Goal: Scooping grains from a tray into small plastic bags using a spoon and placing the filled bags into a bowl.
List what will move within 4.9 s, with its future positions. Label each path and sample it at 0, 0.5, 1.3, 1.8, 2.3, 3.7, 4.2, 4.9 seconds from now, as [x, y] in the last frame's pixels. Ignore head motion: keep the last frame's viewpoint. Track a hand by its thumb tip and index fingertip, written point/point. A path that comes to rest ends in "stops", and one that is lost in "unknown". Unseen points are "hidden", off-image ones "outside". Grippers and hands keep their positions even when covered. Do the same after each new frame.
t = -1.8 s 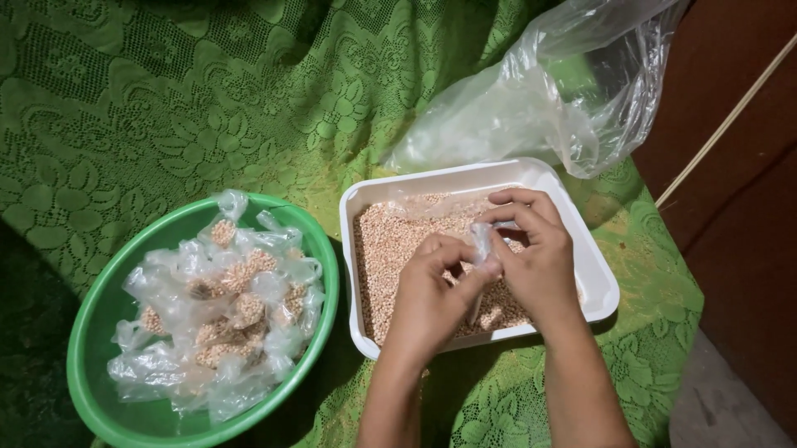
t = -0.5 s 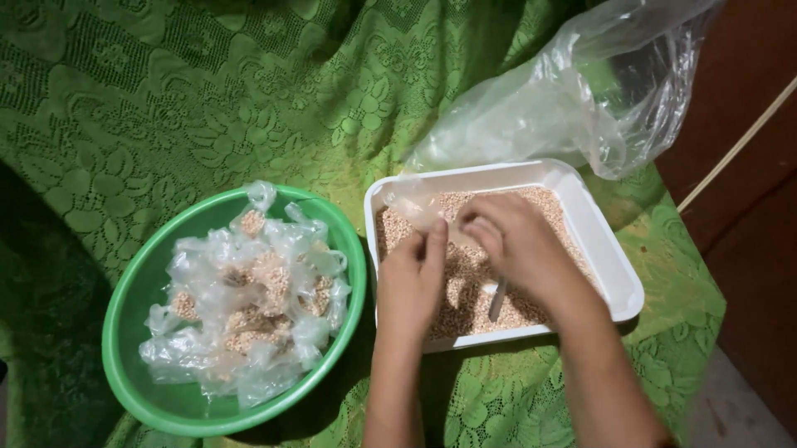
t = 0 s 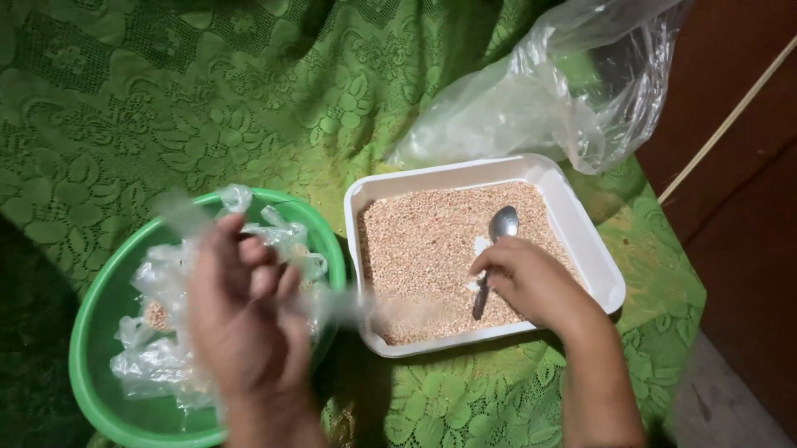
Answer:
metal spoon: [493, 253] [511, 233] [480, 233] [503, 259] [498, 235] [508, 239] [552, 223] [511, 234]
small clear plastic bag: [293, 292] [428, 254] [420, 246] [418, 246] [419, 249] [438, 265] [424, 267] [418, 272]
left hand: [231, 235]/[252, 223] [427, 248]/[427, 247] [402, 224]/[416, 259] [403, 223]/[415, 257] [402, 224]/[420, 258] [426, 231]/[430, 285] [395, 220]/[440, 255] [391, 219]/[439, 258]
right hand: [486, 289]/[469, 279] [494, 258]/[482, 256] [529, 223]/[504, 231] [535, 228]/[516, 245] [530, 219]/[510, 232] [555, 221]/[534, 227] [604, 211]/[584, 213] [552, 226]/[535, 230]

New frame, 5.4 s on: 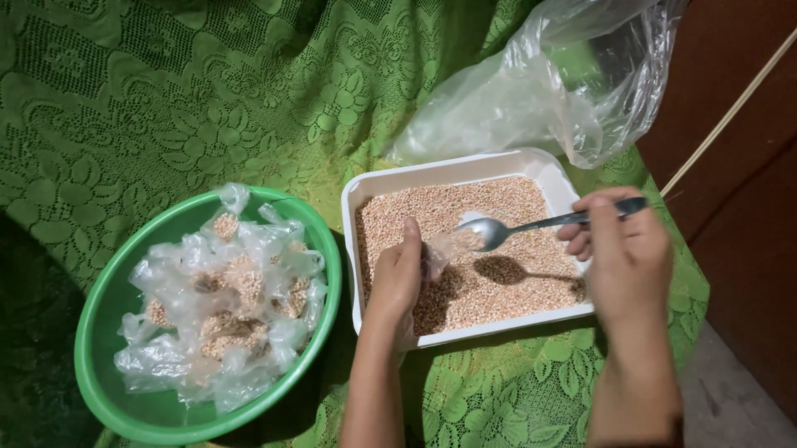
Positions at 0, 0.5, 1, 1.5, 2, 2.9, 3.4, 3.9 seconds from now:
metal spoon: [542, 224] [562, 207] [533, 236] [550, 227] [510, 230] [489, 247] stops
small clear plastic bag: [431, 261] [418, 263] [416, 262] [425, 263] [430, 269] [429, 167] [479, 240] [486, 240]
left hand: [411, 222]/[436, 273] [389, 215]/[435, 251] [384, 212]/[437, 249] [403, 221]/[445, 262] [409, 224]/[448, 270] [435, 119]/[456, 107] [516, 288]/[494, 240] [443, 259]/[439, 249]
right hand: [595, 204]/[576, 208] [621, 203]/[597, 202] [578, 214]/[560, 223] [608, 205]/[587, 212] [568, 213]/[547, 217] [515, 233]/[531, 181] [482, 212]/[489, 183] [537, 213]/[533, 203]

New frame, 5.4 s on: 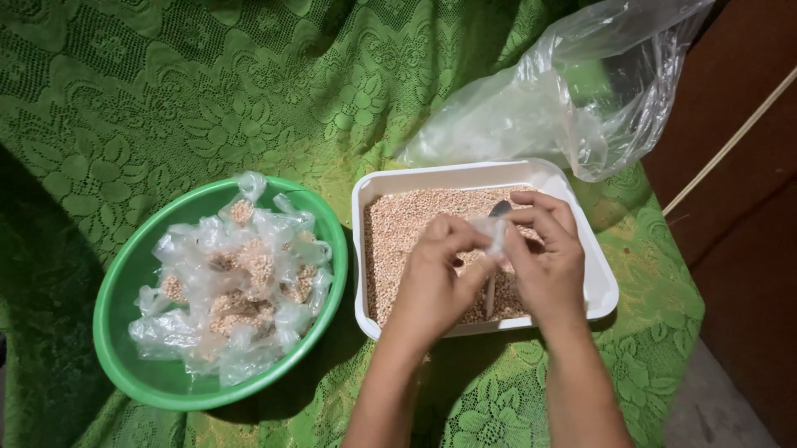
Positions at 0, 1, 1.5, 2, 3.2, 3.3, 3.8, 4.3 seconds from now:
small clear plastic bag: [489, 238] [173, 276] stops
large clear plastic bag: [567, 102] [567, 102] [554, 100] [572, 127] [529, 171] [518, 172] [508, 197] [512, 192]
left hand: [500, 261]/[494, 250] [208, 233]/[218, 233] [374, 198]/[343, 175] [386, 200]/[370, 178] [491, 262]/[493, 218] [469, 250]/[477, 227] [435, 240]/[430, 221] [456, 258]/[440, 215]
right hand: [502, 230]/[495, 229] [526, 219]/[525, 209] [563, 90]/[552, 82] [571, 110]/[569, 106] [528, 218]/[500, 199] [531, 208]/[512, 197] [503, 243]/[503, 214] [461, 250]/[454, 230]

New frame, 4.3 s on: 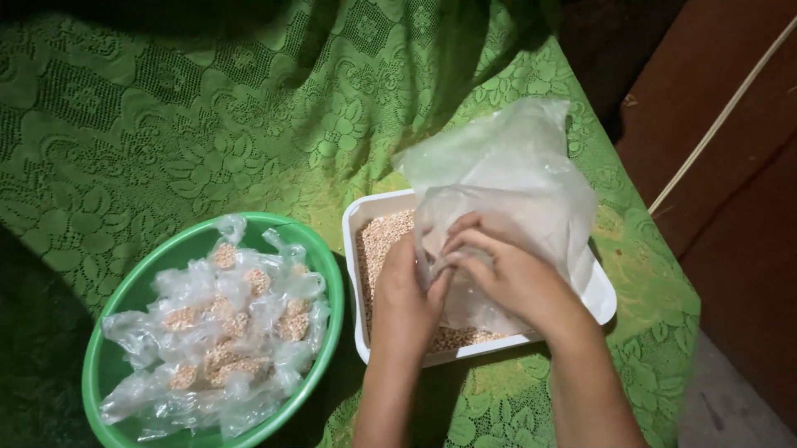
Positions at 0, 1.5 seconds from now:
left hand: [452, 274]/[431, 233] [457, 266]/[458, 255]
right hand: [456, 266]/[447, 247] [472, 257]/[467, 242]

